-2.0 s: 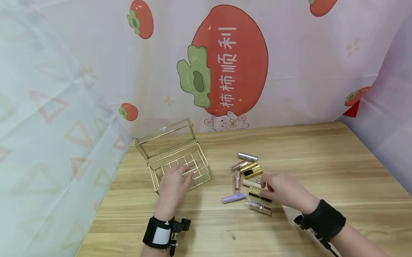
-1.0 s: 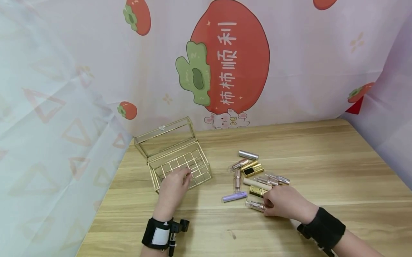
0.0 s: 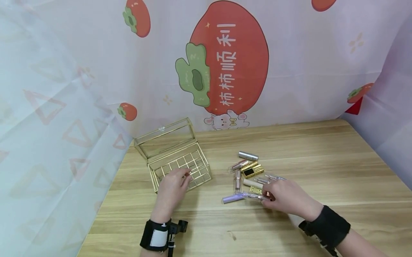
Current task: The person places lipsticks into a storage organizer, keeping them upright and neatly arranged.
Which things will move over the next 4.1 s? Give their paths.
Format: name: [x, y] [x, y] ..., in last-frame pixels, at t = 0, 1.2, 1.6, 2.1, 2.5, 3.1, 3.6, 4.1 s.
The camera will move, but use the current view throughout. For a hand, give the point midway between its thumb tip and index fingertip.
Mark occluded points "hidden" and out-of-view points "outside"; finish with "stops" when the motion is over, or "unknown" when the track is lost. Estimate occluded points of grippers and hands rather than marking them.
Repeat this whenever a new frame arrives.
clear rose-gold lipstick: [256, 197] [253, 182] [247, 181] [241, 179] [239, 179] [234, 178] [227, 173] [205, 165]
left hand: [188, 175] [209, 175] [221, 180] [227, 178] [225, 180] [224, 178] [216, 172] [195, 162]
right hand: [262, 202] [255, 186] [251, 185] [244, 183] [242, 181] [241, 182] [243, 181] [250, 182]

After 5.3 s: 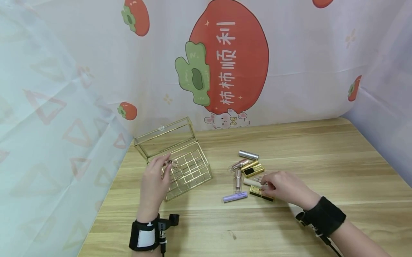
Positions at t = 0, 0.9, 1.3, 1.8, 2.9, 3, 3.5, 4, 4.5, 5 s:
clear rose-gold lipstick: [174, 164] [163, 170] [165, 171] [166, 172] [166, 171] [166, 172] [166, 172] [165, 173] hidden hidden
left hand: [167, 161] [158, 166] [161, 167] [162, 167] [165, 171] stops

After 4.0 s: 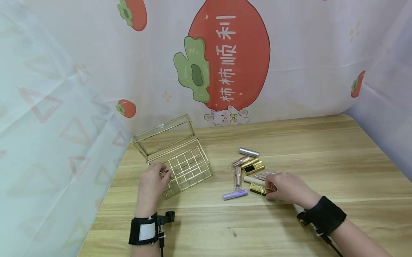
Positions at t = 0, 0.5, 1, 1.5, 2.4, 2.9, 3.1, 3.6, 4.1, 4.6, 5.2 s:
square gold lipstick: [259, 190] [259, 190] [259, 190] [259, 185] [255, 177] [250, 174] [248, 174] [242, 174] [238, 175] [237, 174] [232, 174]
left hand: [165, 172] [165, 171] [164, 169] [166, 166] [183, 167] [207, 172] [214, 173] [230, 175] [230, 176] [230, 175] [227, 173]
right hand: [266, 195] [266, 195] [265, 195] [264, 190] [259, 182] [255, 179] [253, 180] [247, 179] [244, 180] stops

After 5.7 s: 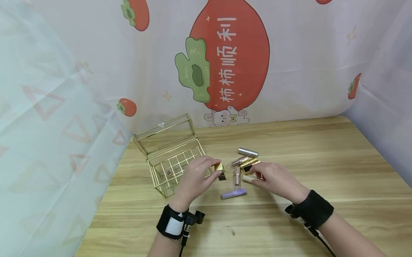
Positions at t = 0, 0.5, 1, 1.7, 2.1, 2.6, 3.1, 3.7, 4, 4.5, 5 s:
square gold lipstick: [220, 171] [212, 167] [206, 164] [192, 159] [186, 160] [181, 160] [177, 162] [175, 165] [175, 165] [175, 167] [176, 170]
left hand: [218, 168] [210, 163] [203, 160] [189, 155] [182, 154] [177, 155] [174, 156] [171, 158] [170, 158] [172, 164] [173, 166]
right hand: [249, 180] [253, 181] [256, 182] [258, 183] [260, 184] [261, 187] stops

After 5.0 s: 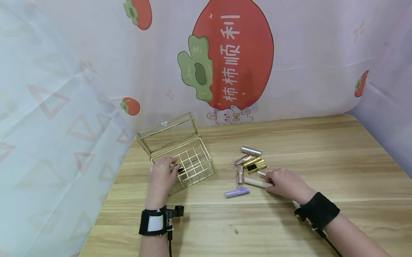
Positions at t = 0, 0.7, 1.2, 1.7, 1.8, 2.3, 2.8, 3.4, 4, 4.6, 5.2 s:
slim cream lipstick: [259, 183] [259, 184] [257, 181] [253, 175] [252, 174] [250, 172] [246, 169] [241, 169] [241, 168] [240, 168] [225, 169]
left hand: [175, 164] [175, 161] [179, 161] [188, 162] [190, 163] [204, 166] [214, 167] [227, 170] [227, 169] [228, 166] [223, 162]
right hand: [265, 189] [265, 187] [263, 184] [259, 178] [258, 177] [255, 174] [255, 172] [250, 171] [249, 172] [248, 174] [252, 173]

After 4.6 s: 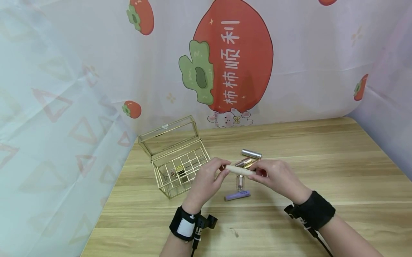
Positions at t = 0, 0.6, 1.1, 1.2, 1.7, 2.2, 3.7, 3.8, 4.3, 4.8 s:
slim cream lipstick: [239, 171] [225, 172] [211, 164] [208, 162] [198, 160] [187, 157] [185, 162] [186, 163] [186, 164] [187, 166]
left hand: [228, 168] [223, 165] [207, 157] [205, 156] [197, 153] [185, 150] [181, 157] [182, 157] [184, 160] [184, 161]
right hand: [248, 177] [252, 175] [259, 174] [260, 175] [264, 176] [266, 177] [270, 181] stops

